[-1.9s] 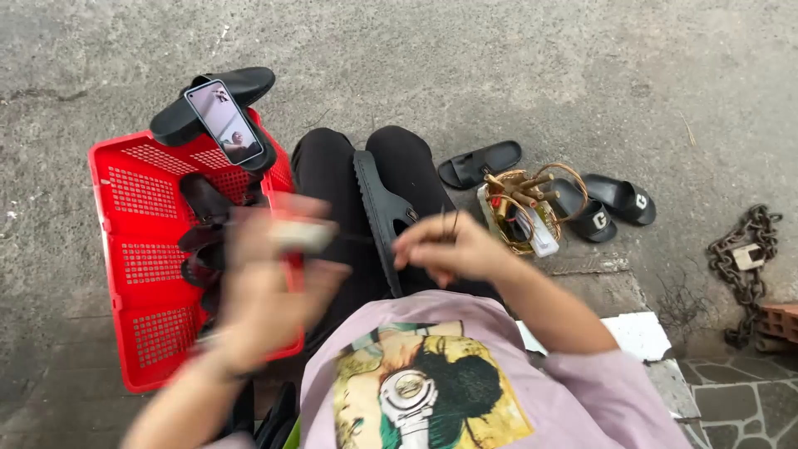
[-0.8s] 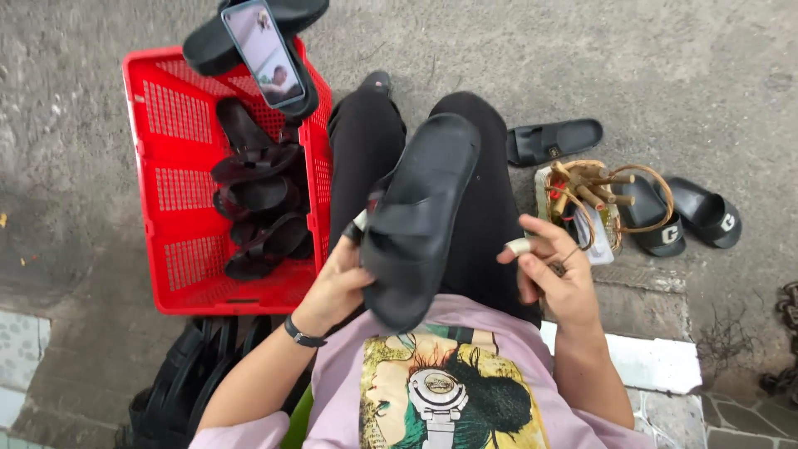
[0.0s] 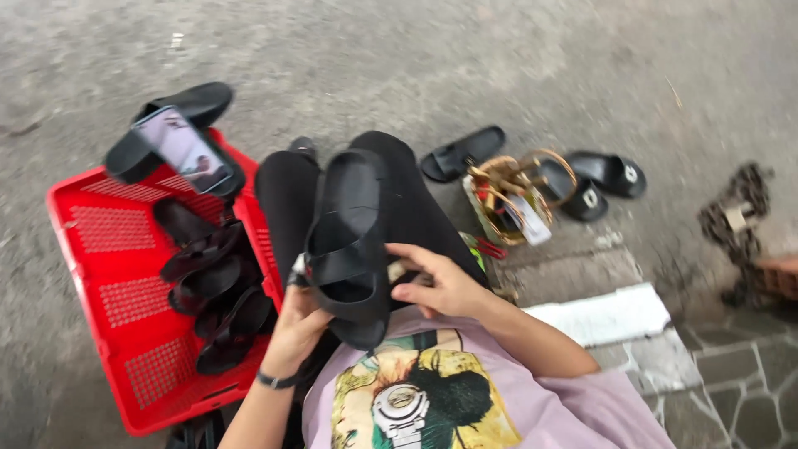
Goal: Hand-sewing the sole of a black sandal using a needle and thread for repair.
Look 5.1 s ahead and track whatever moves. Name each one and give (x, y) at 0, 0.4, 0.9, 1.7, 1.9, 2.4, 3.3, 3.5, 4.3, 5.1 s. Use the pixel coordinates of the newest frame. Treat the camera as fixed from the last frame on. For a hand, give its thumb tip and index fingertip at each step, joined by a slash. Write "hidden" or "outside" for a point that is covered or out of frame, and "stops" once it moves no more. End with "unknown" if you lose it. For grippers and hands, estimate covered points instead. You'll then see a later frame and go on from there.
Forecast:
black two-strap sandal: (350, 247) (366, 244) (383, 245) (325, 261) (245, 274) (159, 279) hidden hidden (188, 223) (188, 223)
black two-strap sandal: (463, 153) (463, 153) (463, 153) (463, 153) (463, 153) (463, 153) (465, 177) (443, 136) (391, 223) (356, 259)
wooden-handled sewing awl: (421, 287) (413, 266) (431, 267) (444, 280) (457, 282) (496, 228) (468, 186) (461, 177) (455, 249) (407, 289)
left hand: (332, 317)/(313, 271) (364, 320)/(345, 282) (377, 313)/(357, 272) (287, 319)/(286, 288) (227, 333)/(219, 312) (156, 302)/(149, 300) (324, 355)/(319, 363) (320, 338)/(320, 353) (401, 341)/(364, 258) (394, 341)/(349, 282)
right hand: (397, 293)/(388, 248) (398, 260)/(391, 236) (409, 256)/(402, 231) (426, 251)/(409, 228) (435, 251)/(418, 233) (486, 199)/(473, 187) (465, 169)/(465, 173) (457, 150)/(458, 155) (443, 236)/(448, 230) (386, 286)/(380, 255)

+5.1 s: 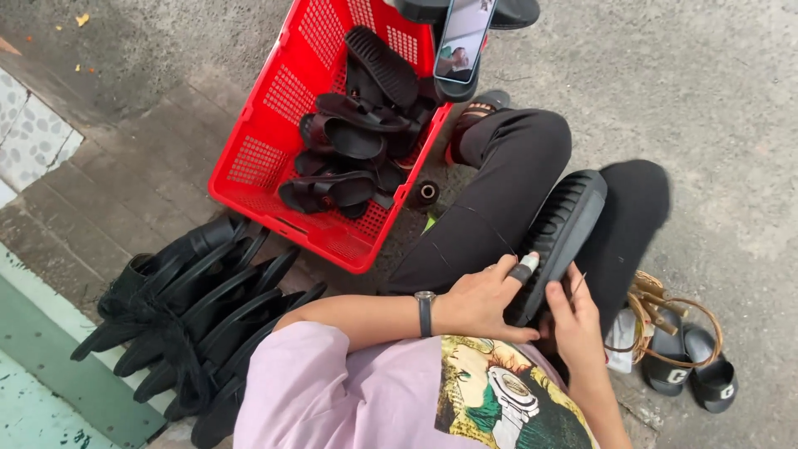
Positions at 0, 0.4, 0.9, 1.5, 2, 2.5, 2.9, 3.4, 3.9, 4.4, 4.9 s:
black two-strap sandal: (556, 247) (559, 242) (564, 227) (557, 228) (551, 229) (557, 224) (560, 228) (560, 228) (560, 228) (560, 228) (552, 222)
wooden-handled sewing awl: (564, 306) (574, 327) (588, 321) (575, 324) (573, 325) (546, 305) (569, 303) (615, 319) (585, 310) (562, 303) hidden
black sewing thread: (493, 231) (495, 223) (498, 214) (491, 215) (482, 217) (477, 221) (498, 225) (530, 230) (485, 257) (508, 285) hidden
left hand: (533, 336)/(529, 256) (545, 330)/(537, 249) (540, 318)/(549, 241) (534, 315)/(547, 248) (530, 316)/(543, 250) (528, 315)/(511, 274) (479, 317)/(462, 300) (430, 205)/(427, 189) (556, 321)/(572, 315) (511, 302)/(515, 276) (511, 308)/(522, 271)
right hand: (553, 288)/(559, 258) (557, 322)/(567, 304) (578, 325)/(555, 294) (577, 336)/(547, 298) (578, 335)/(545, 295) (538, 311)/(542, 287) (557, 328)/(555, 321) (643, 349)/(645, 336) (570, 303)/(566, 299) (561, 312)/(550, 285) outside

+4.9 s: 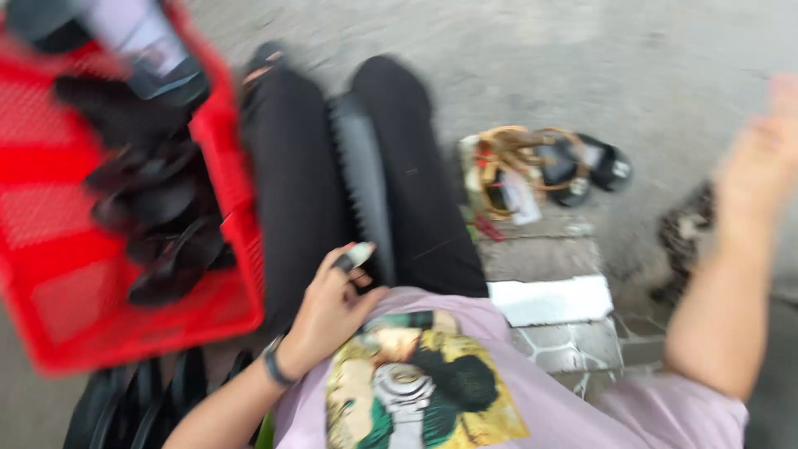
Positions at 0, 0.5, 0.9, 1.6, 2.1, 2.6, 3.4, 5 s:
left hand: (380, 294)/(367, 254) (402, 292)/(373, 226) (406, 284)/(370, 222) (406, 293)/(371, 227) (406, 299)/(374, 232) (381, 296)/(362, 294) (390, 296)/(383, 303) (400, 213)/(404, 160)
right hand: (758, 130)/(756, 100) (560, 206)/(543, 174) (450, 274)/(437, 269) (435, 271)/(393, 261) (441, 278)/(399, 264) (419, 277)/(415, 261) (444, 299)/(417, 279) (755, 157)/(697, 167)

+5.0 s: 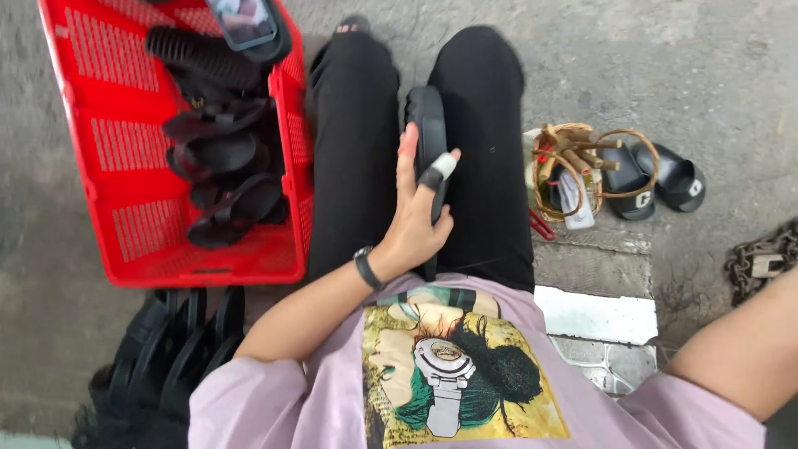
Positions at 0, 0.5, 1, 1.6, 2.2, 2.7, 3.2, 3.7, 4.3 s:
black two-strap sandal: (426, 175) (418, 181) (418, 181) (416, 182) (417, 189) stops
wooden-handled sewing awl: hidden (468, 289) (472, 302) (472, 265) (452, 264) (458, 264) (463, 272) (471, 266) (459, 275)
black sewing thread: hidden (407, 270) (408, 242) (354, 227) (397, 262) (332, 270) (346, 254) (365, 249) (388, 243)
left hand: (444, 203)/(457, 148) (406, 279)/(380, 287) (399, 153)/(410, 196) (431, 281)/(409, 238) (417, 284)/(391, 279) (416, 277)/(416, 262) (434, 290)/(419, 294) (422, 285)/(396, 290) (358, 192)/(354, 215)
right hand: outside/(783, 188) (467, 295)/(453, 281) (454, 295)/(442, 293) (476, 273)/(441, 258) (454, 278)/(447, 257) (462, 275)/(443, 257) (483, 283)/(466, 273) (476, 290)/(465, 245) (466, 286)/(445, 261)

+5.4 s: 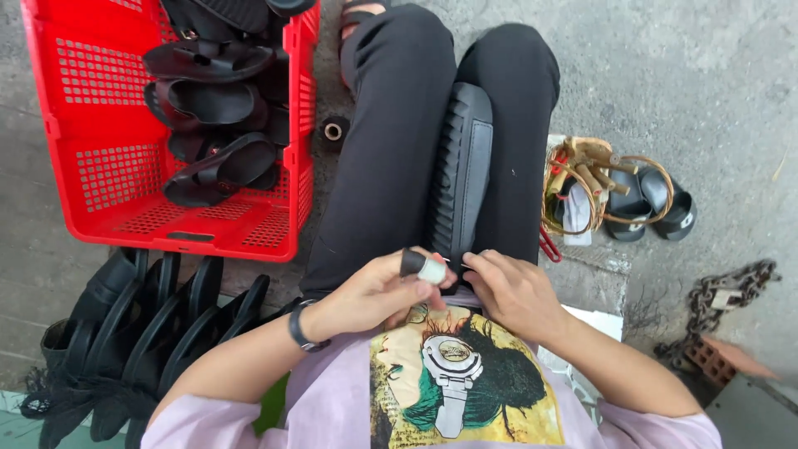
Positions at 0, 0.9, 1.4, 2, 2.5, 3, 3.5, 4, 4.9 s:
wooden-handled sewing awl: (469, 267) (498, 266) (491, 284) (505, 307) (490, 276) (488, 263) (478, 268) (538, 257) (483, 272)
black sewing thread: (436, 258) (354, 250) (359, 242) (391, 231) (419, 222) (435, 243) (451, 263) (486, 256) hidden
left hand: (428, 282)/(442, 274) (469, 291)/(446, 283) (457, 302)/(434, 298) (445, 264)/(411, 283) (392, 164)/(387, 192) (455, 275)/(446, 210) (446, 297)/(450, 279) (466, 270)/(442, 262) (444, 281)/(411, 256)
right hand: (469, 274)/(465, 252) (513, 275)/(501, 261) (503, 297)/(489, 282) (488, 303)/(476, 297) (499, 285)/(470, 260) (500, 278)/(466, 250) (472, 277)/(472, 255) (554, 272)/(515, 247) (483, 285)/(475, 239)

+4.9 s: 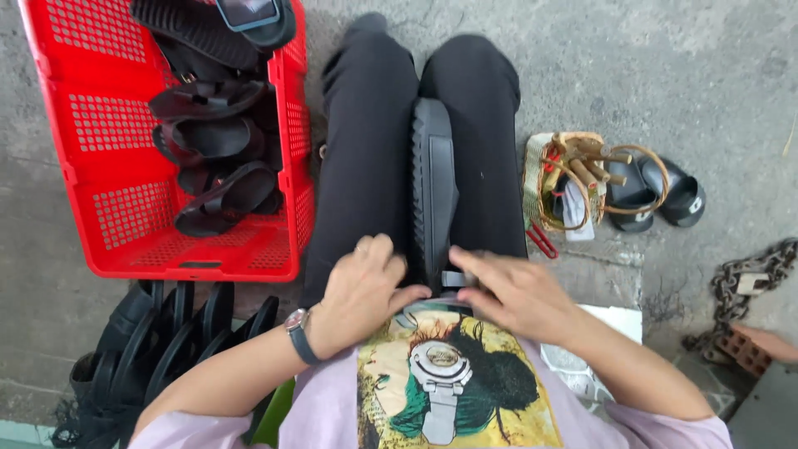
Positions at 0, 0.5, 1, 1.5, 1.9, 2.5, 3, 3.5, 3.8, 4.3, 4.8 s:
wooden-handled sewing awl: (461, 279) (487, 306) (474, 271) (456, 269) (454, 271) (492, 291) (494, 297) (496, 304) (466, 285) (469, 262) (458, 268)
black sewing thread: hidden hidden hidden hidden hidden (335, 257) (479, 261) (434, 247) (400, 237) (334, 219) hidden
left hand: (426, 292)/(393, 269) (408, 146)/(410, 197) (415, 250)/(389, 234) (431, 282)/(417, 241) (415, 299)/(419, 292) (435, 289)/(423, 296) (433, 306)/(407, 298) (415, 230)/(430, 266) (374, 176)/(382, 210) (431, 278)/(421, 214) (431, 280)/(408, 250)
right hand: (464, 293)/(451, 248) (470, 298)/(450, 291) (482, 280)/(446, 261) (461, 282)/(438, 261) (455, 280)/(449, 259) (499, 307)/(469, 283) (683, 228)/(689, 209) (475, 295)/(461, 294) (463, 292)/(453, 262) (478, 273)/(445, 249) (462, 279)/(455, 262)

